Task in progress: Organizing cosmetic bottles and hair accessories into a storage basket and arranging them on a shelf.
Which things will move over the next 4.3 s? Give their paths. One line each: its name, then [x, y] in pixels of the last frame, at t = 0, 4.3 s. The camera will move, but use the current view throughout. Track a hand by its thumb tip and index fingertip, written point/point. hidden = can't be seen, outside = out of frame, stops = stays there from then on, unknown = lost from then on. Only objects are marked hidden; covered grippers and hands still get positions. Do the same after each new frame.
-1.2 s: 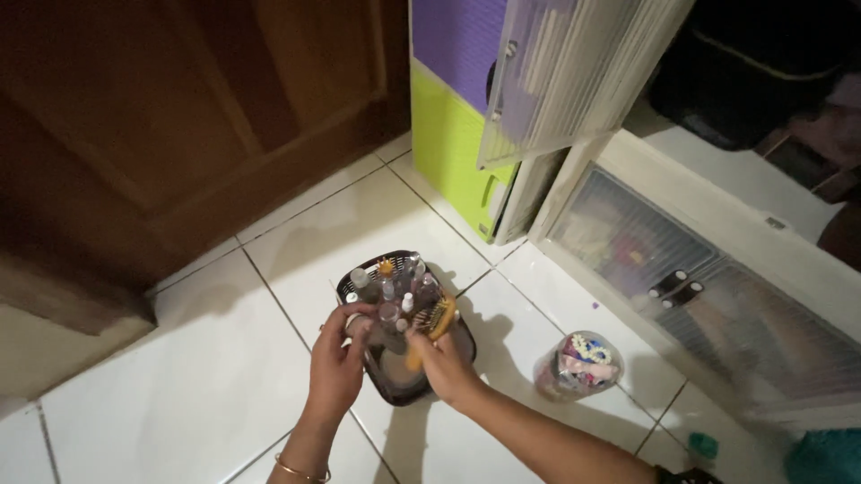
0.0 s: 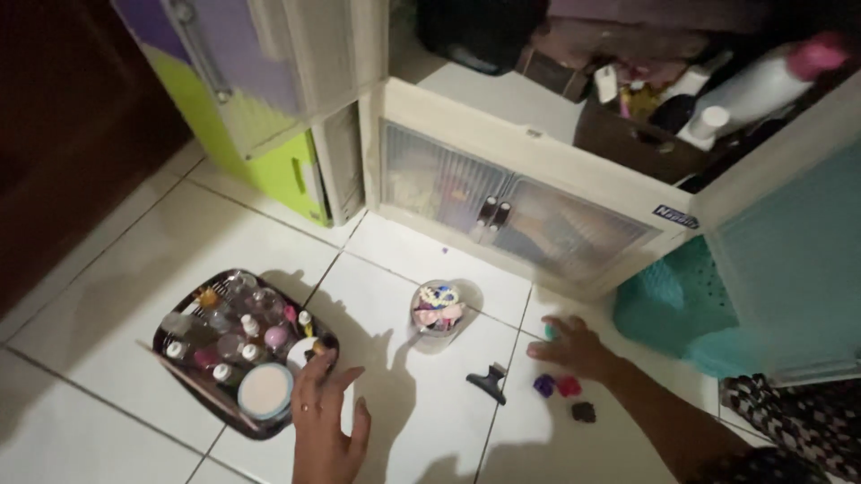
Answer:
right hand: [544, 365]/[531, 349] [634, 62]/[639, 56]

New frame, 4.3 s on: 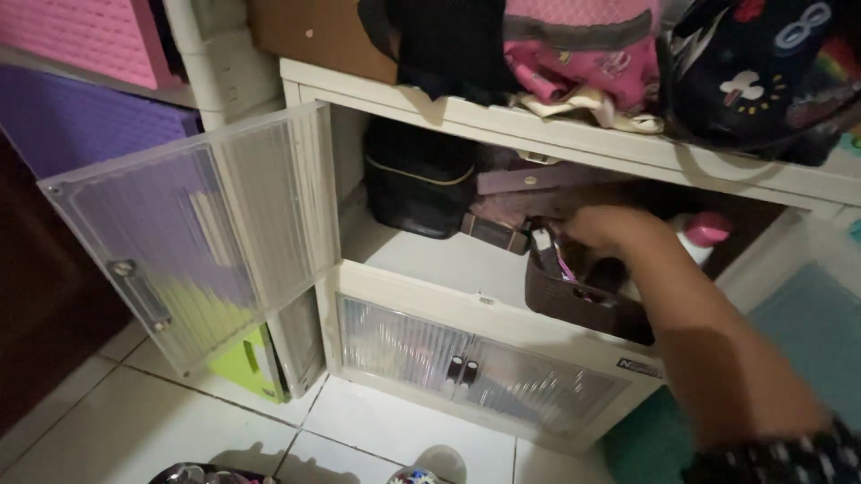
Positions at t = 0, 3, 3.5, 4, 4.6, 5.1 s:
dark woven basket of cosmetics: [215, 476] [215, 476] [215, 476] outside outside [437, 368]
clear jar of hair ties: [417, 477] [417, 477] [417, 477] outside outside outside
peach comb: hidden hidden outside outside outside [238, 449]
right hand: [561, 229]/[563, 222] [548, 248]/[563, 247] outside/[384, 437] outside outside [544, 403]/[537, 362]

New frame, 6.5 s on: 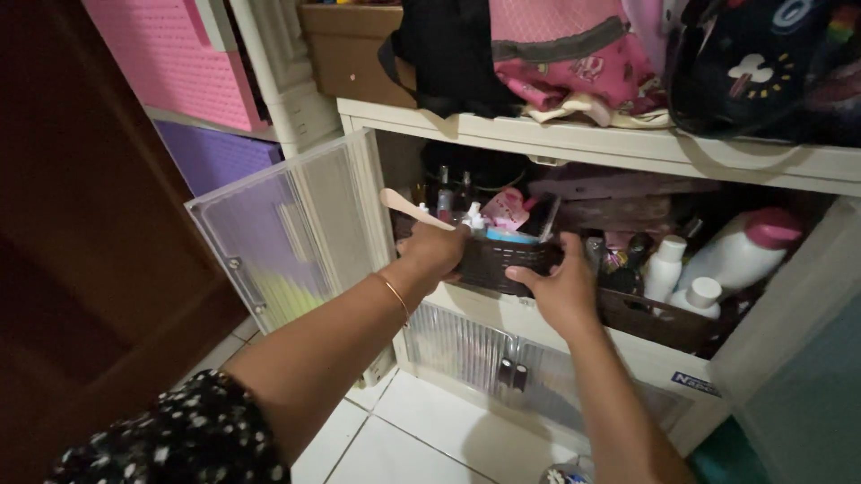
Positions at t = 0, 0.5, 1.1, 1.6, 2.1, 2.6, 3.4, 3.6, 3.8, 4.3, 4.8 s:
dark woven basket of cosmetics: [482, 242] [474, 244] [476, 244] [479, 250] [481, 249] [480, 254] [471, 249] [469, 247] stops
clear jar of hair ties: [565, 476] [565, 476] [565, 476] [565, 476] [565, 476] [565, 476] [568, 399] [562, 301] [557, 278] [553, 267] [556, 283]
peach comb: [417, 212] [443, 214] [451, 232] [452, 237] [460, 240] [457, 246] [443, 245] stops
left hand: [469, 225]/[448, 237] [456, 259]/[421, 236] [441, 257]/[426, 217] [436, 265]/[429, 235] [446, 246]/[437, 251] [419, 264]/[416, 269] [496, 288]/[525, 278] [489, 285]/[520, 277] [481, 285]/[519, 275] [478, 288]/[516, 274] [479, 410]/[507, 366]
right hand: [510, 272]/[555, 239] [498, 273]/[549, 237] [490, 278]/[546, 244] [494, 287]/[551, 246] [503, 285]/[514, 265] [545, 278]/[583, 259] [560, 413]/[569, 331] [569, 305]/[578, 232] [552, 260]/[567, 202] [531, 246]/[543, 204] [557, 375]/[564, 345]

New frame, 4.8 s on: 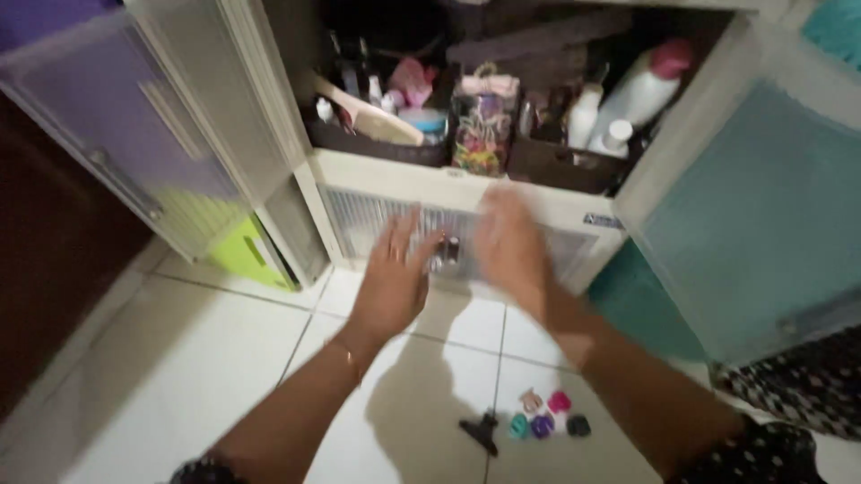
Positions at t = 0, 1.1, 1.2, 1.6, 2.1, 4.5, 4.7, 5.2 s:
bunch of colorful hair claw clips: [541, 419] [512, 410] [509, 409] [461, 408] [343, 405] hidden outside outside
peach comb: [370, 118] [370, 118] [370, 118] [370, 118] [370, 118] [415, 44] [392, 45] [396, 41]

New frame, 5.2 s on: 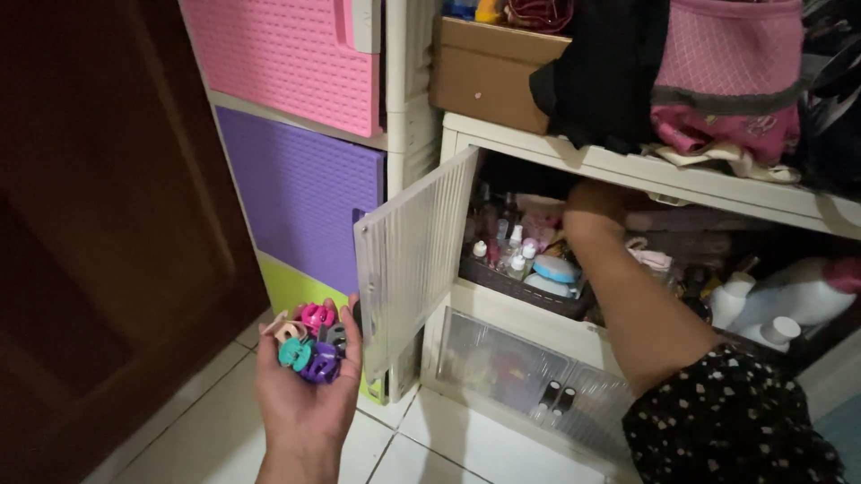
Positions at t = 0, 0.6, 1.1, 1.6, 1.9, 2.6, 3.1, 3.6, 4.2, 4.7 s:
bunch of colorful hair claw clips: [309, 342] [453, 363] [492, 321] [237, 395] [176, 434] [253, 442] [327, 440] [350, 421] [373, 442] [329, 445]
peach comb: [541, 202] [574, 237] hidden hidden hidden hidden hidden hidden hidden hidden
translucent ribbed cabinet door: [414, 258] [511, 249] [550, 242] [554, 254] [555, 240] stops
translucent ribbed cabinet door: [834, 410] [834, 410] outside [755, 291] [757, 294] [766, 305] stops
left hand: [266, 322]/[298, 308] [405, 332]/[443, 324] [451, 295]/[489, 290] [166, 344]/[228, 345] [86, 368]/[178, 361] [200, 371]/[246, 382] [288, 373]/[322, 382] [318, 364]/[341, 377] [347, 381]/[374, 391] [297, 379]/[332, 382]
right hand: [578, 186]/[581, 185] [595, 271]/[593, 256] outside [605, 301]/[640, 268] [604, 275]/[616, 270] [744, 312]/[754, 306] outside unknown

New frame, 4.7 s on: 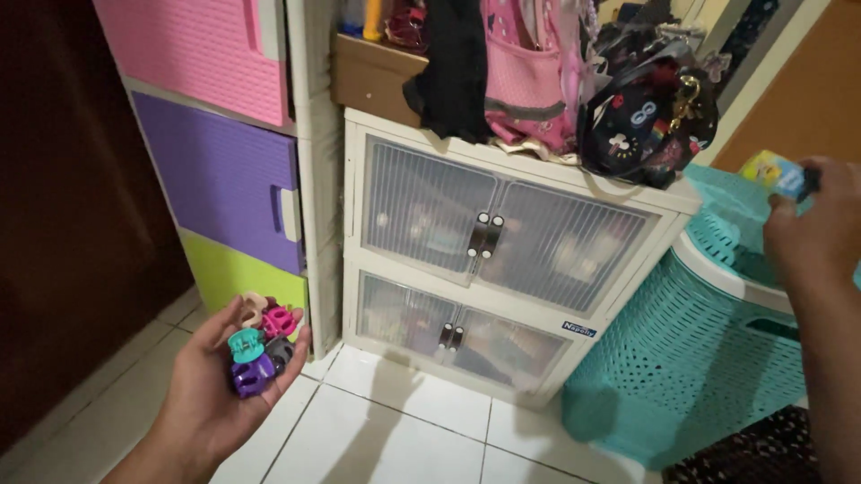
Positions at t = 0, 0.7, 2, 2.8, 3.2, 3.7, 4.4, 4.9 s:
bunch of colorful hair claw clips: [262, 344] [299, 379] [259, 373] [244, 381] [243, 391] [224, 387] [218, 398] [229, 378]
small green and blue carton: [778, 175] [379, 302] [306, 365] [296, 391] [289, 422] [276, 420] [270, 435] [280, 403]
left hand: [236, 302]/[262, 304] [302, 325]/[301, 334] [299, 360]/[292, 348] [275, 403]/[278, 378] [260, 441]/[272, 392] [247, 444]/[260, 389] [231, 461]/[250, 396] [255, 430]/[268, 377]
right hand: [774, 201]/[796, 181] [417, 325]/[403, 276] [324, 348]/[317, 332] [326, 355]/[316, 390] [315, 410]/[323, 447] [356, 433]/[306, 445] outside/[277, 457] [312, 427]/[277, 377]

